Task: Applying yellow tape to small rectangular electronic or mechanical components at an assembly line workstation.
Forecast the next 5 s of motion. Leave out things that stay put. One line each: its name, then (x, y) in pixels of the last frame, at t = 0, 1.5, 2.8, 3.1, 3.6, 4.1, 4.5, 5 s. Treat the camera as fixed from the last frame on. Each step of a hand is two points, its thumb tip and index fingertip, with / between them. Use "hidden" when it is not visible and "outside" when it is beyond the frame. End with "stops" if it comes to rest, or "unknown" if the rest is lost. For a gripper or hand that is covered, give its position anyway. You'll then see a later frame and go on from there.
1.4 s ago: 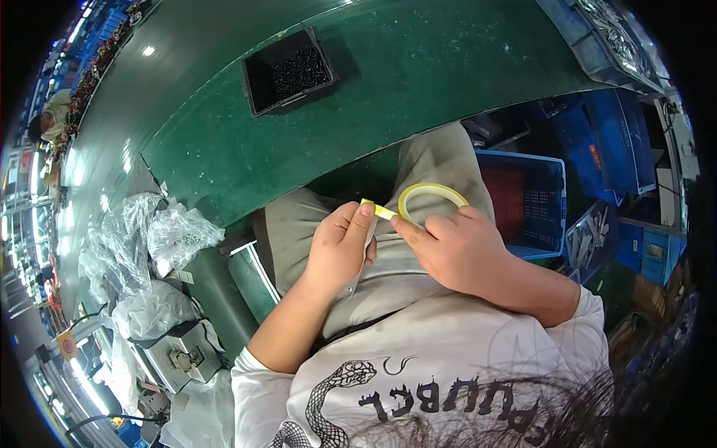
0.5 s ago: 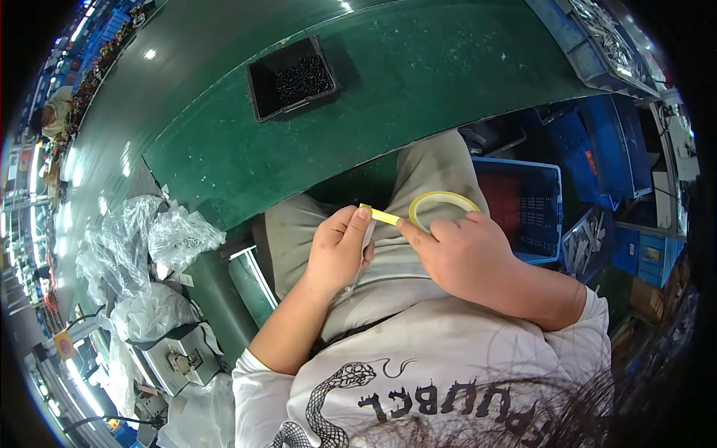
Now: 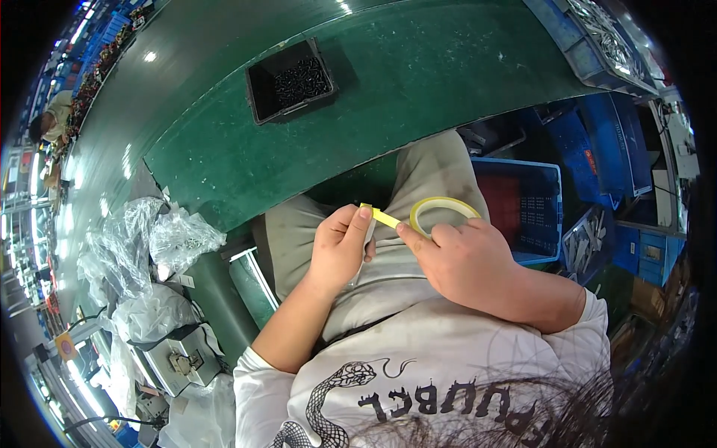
yellow tape roll: (446, 222) (457, 223) (443, 216) (441, 211) (424, 189) (407, 160) (395, 94) (360, 39)
flat metal strip: (363, 248) (367, 253) (362, 256) (366, 243) (359, 240) (342, 222) (317, 178) (295, 124)
left hand: (365, 207)/(373, 229) (367, 214)/(377, 233) (379, 236)/(365, 217) (374, 231)/(377, 223) (360, 199)/(357, 213) (343, 179)/(337, 194) (328, 114)/(318, 137) (309, 60)/(303, 79)
right hand: (430, 256)/(404, 232) (442, 259)/(413, 234) (428, 252)/(402, 225) (425, 247)/(399, 222) (411, 227)/(377, 202) (400, 200)/(363, 179) (386, 129)/(352, 115) (356, 65)/(341, 60)

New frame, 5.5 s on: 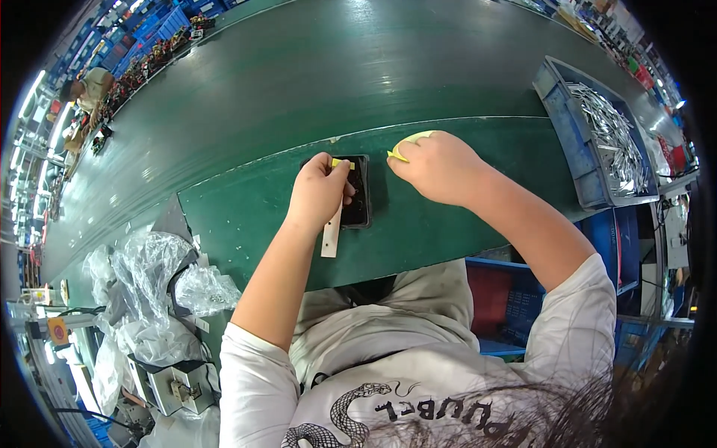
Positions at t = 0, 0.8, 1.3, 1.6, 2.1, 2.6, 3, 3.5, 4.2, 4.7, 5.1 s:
yellow tape roll: (417, 149) (448, 197) stops
flat metal strip: (335, 215) (359, 295) (356, 328) (363, 345) (368, 325) (376, 313) (475, 280) (467, 292) (467, 292) (467, 292) hidden
left hand: (347, 161)/(343, 176) (369, 306)/(355, 302) (367, 342)/(360, 341) (361, 337)/(375, 342) (362, 317)/(373, 302) (368, 309)/(374, 298) (364, 293)/(369, 274) (326, 257)/(329, 251) (336, 262)/(330, 253) (338, 263)/(333, 251) (351, 255)/(345, 244)
right hand: (412, 173)/(398, 161) (409, 298)/(399, 277) (392, 366)/(386, 355) (392, 347)/(391, 336) (373, 356)/(385, 355) (398, 336)/(405, 331) (472, 290)/(468, 290) (610, 199)/(620, 197) (608, 165)/(610, 165) (583, 146)/(597, 151) (586, 158)/(587, 161)

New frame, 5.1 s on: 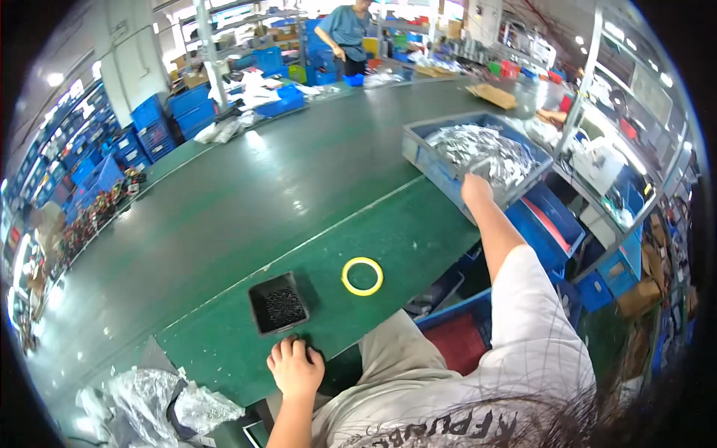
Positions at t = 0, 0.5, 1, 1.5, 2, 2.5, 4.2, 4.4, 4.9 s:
yellow tape roll: (362, 276) (362, 276) (362, 276) (362, 276) (362, 276) (362, 276) (350, 370) stops
blue-gray bin of metal strips: (479, 158) (460, 193) (458, 200) (459, 199) (449, 198) stops
left hand: (308, 351)/(301, 344) (308, 353)/(299, 348) (305, 352)/(295, 345) (308, 352)/(298, 344) (310, 355)/(299, 346) (314, 360)/(308, 353) (348, 395)/(337, 387) (346, 395)/(340, 391) (346, 398)/(338, 394)
right hand: (465, 186)/(468, 186) (445, 245)/(449, 245) (440, 255)/(441, 255) (429, 250)/(433, 248) (453, 205)/(454, 201) (479, 223)/(486, 218) (367, 392)/(364, 386) stops

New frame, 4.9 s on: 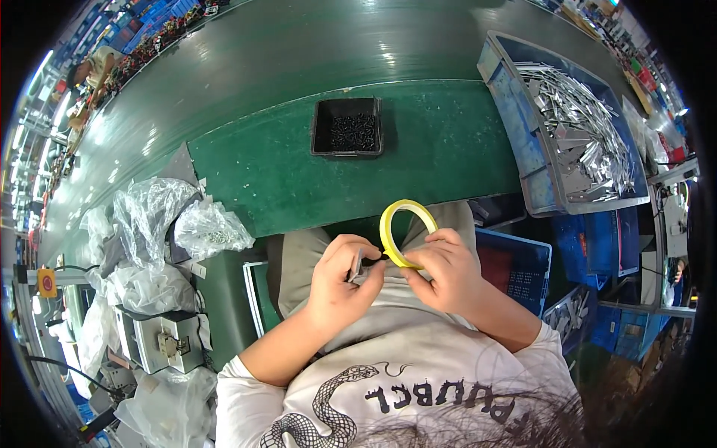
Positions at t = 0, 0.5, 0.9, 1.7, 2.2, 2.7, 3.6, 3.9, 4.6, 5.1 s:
yellow tape roll: (409, 234) (405, 235) (402, 235) (406, 233) (407, 233) (408, 233) (403, 235) (400, 246) (408, 254) (406, 250)
flat metal strip: (355, 267) (356, 260) (359, 260) (337, 250) (348, 252) (356, 261) (364, 265) (371, 264) (363, 255) (376, 259)
left hand: (380, 267)/(375, 258) (382, 264)/(375, 258) (383, 268)/(375, 267) (376, 267)/(363, 263) (383, 267)/(376, 260) (387, 269)/(378, 265) (379, 266)/(375, 261) (383, 273)/(379, 267) (373, 253)/(379, 259) (382, 263)/(384, 258)
right hand: (403, 272)/(407, 259) (399, 272)/(404, 261) (398, 273)/(402, 262) (400, 273)/(402, 259) (400, 272)/(403, 260) (400, 272)/(404, 259) (399, 272)/(399, 259) (402, 277)/(389, 259) (403, 265)/(399, 260) (397, 257)/(396, 253)

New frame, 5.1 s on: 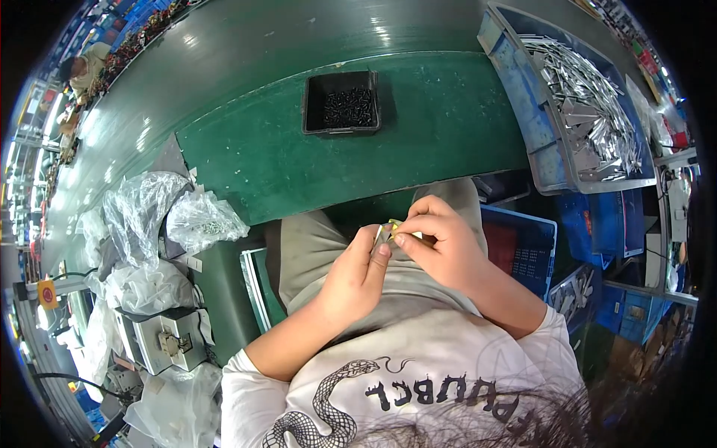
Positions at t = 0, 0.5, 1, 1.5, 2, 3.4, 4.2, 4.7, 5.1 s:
yellow tape roll: (410, 233) (407, 234) (407, 234) (406, 236) (404, 237) (421, 231) (418, 242) (415, 249) (418, 242)
flat metal strip: (378, 242) (380, 242) (380, 240) (379, 240) (375, 239) (373, 243) (375, 250) (375, 261) (375, 269)
left hand: (385, 246)/(387, 241) (388, 249)/(380, 248) (382, 242)/(376, 243) (381, 241)/(377, 241) (378, 239)/(371, 245) (373, 236)/(367, 254) (371, 233)/(371, 258) (384, 254)/(381, 251) (386, 260)/(382, 245)
right hand: (401, 240)/(399, 235) (396, 241)/(396, 235) (394, 240)/(395, 234) (394, 241)/(395, 234) (392, 244)/(391, 237) (402, 256)/(399, 243) (405, 260)/(396, 244) (407, 268)/(398, 253) (410, 265)/(399, 245)

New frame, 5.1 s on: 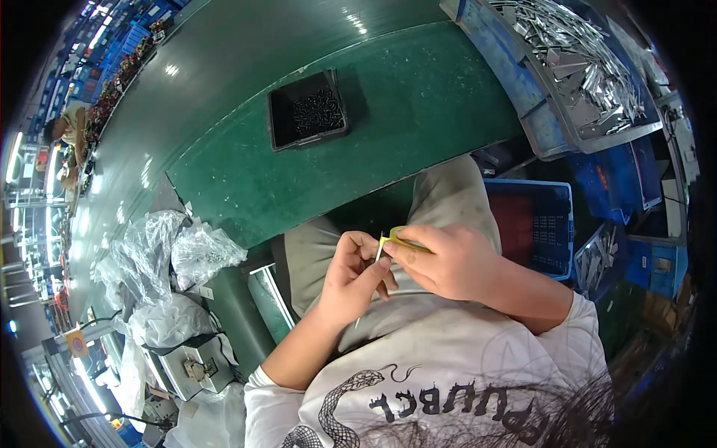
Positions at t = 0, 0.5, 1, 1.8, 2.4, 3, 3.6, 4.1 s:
yellow tape roll: (412, 239) (414, 236) (415, 234) (416, 240) (412, 239) (407, 225) (403, 225) (389, 159)
flat metal strip: (373, 272) (380, 256) (376, 270) (374, 272) (370, 279) (369, 251) (364, 246) (350, 218)
left hand: (383, 261)/(377, 247) (382, 250)/(385, 245) (374, 247)/(382, 247) (366, 236)/(375, 249) (361, 234)/(373, 248) (377, 250)/(379, 233) (366, 246)/(360, 235) (342, 174)/(352, 176)
right hand: (408, 263)/(392, 245) (411, 258)/(395, 239) (413, 256)/(394, 239) (413, 262)/(397, 245) (413, 263)/(393, 243) (401, 259)/(380, 238) (400, 262)/(377, 242) (382, 197)/(359, 177)

